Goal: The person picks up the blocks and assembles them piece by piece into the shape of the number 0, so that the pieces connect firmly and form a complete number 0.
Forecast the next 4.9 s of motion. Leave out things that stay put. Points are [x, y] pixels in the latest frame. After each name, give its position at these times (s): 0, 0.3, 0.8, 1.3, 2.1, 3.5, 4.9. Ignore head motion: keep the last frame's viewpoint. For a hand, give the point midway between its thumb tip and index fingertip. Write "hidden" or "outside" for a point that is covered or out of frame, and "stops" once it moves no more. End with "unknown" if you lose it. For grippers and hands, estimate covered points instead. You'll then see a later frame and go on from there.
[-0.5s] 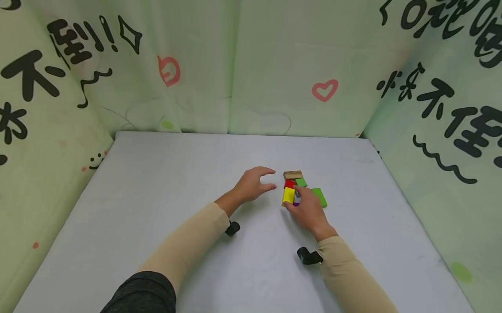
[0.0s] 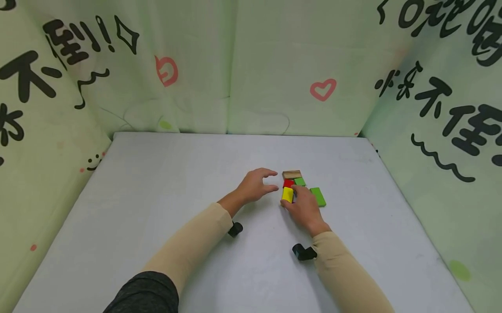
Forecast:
left hand: [283, 180] [283, 181] [284, 180] [286, 179] [290, 179] [292, 182] [293, 183]

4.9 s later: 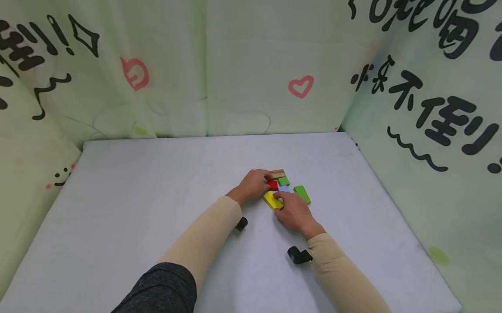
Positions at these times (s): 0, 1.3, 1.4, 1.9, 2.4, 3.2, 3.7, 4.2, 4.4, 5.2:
yellow rectangular block: [273, 201] [273, 201] [273, 201] [272, 201] [273, 201] [271, 201] [269, 202] [267, 207] [268, 208] [273, 216]
small red block: [272, 185] [271, 186] [271, 186] [271, 186] [269, 187] [262, 187] [258, 190] [256, 195] [255, 195] [255, 200]
left hand: [277, 183] [279, 183] [279, 183] [279, 184] [275, 185] [269, 185] [265, 189] [263, 193] [262, 194] [262, 198]
right hand: [281, 201] [281, 202] [281, 202] [281, 202] [280, 202] [278, 201] [275, 202] [275, 206] [275, 208] [280, 216]

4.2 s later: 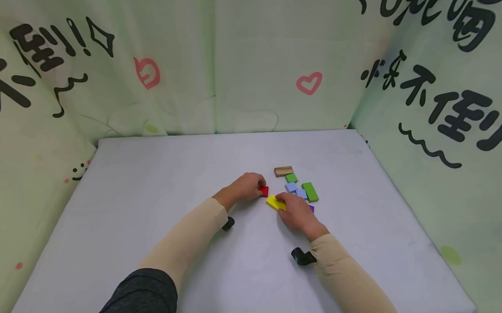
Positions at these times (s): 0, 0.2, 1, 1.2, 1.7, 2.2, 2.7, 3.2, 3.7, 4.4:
yellow rectangular block: [275, 203] [276, 205] [281, 213] [282, 214] [282, 212] [283, 213] [285, 215] [286, 218] stops
small red block: [264, 191] [263, 192] [263, 196] [263, 197] [263, 199] [264, 201] [265, 203] [265, 206] stops
purple rectangular block: [311, 209] [311, 209] [311, 209] [304, 204] [303, 198] stops
left hand: [270, 190] [270, 191] [270, 194] [270, 195] [270, 197] [271, 200] [271, 203] [272, 207] stops
right hand: [283, 203] [283, 204] [288, 213] [288, 213] [289, 212] [290, 212] [292, 215] stops

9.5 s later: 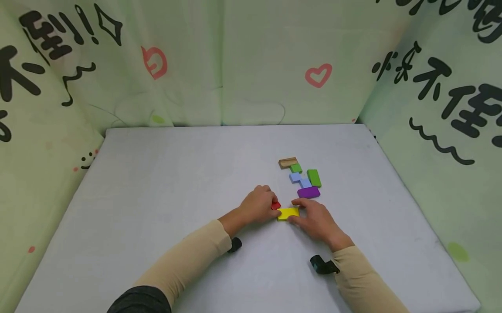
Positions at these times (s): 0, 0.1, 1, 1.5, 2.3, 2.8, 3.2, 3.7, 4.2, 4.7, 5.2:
small light blue block: [295, 177] [295, 177] [295, 177] [294, 179] [295, 178] [294, 178] [293, 179] [294, 179] [297, 182] [302, 187] [307, 197]
right hand: [296, 209] [298, 206] [302, 181] [301, 178] [302, 177] [301, 177] [300, 177] [300, 177] [304, 180] [310, 186] [314, 194]

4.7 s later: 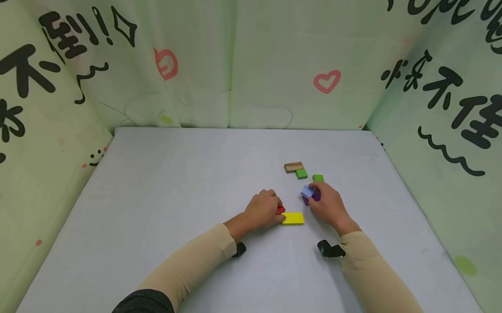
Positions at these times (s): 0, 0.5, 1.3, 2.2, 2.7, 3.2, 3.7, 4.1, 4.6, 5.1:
small light blue block: [307, 191] [312, 201] [309, 207] [306, 209] stops
right hand: [315, 191] [320, 199] [318, 207] [314, 207] stops

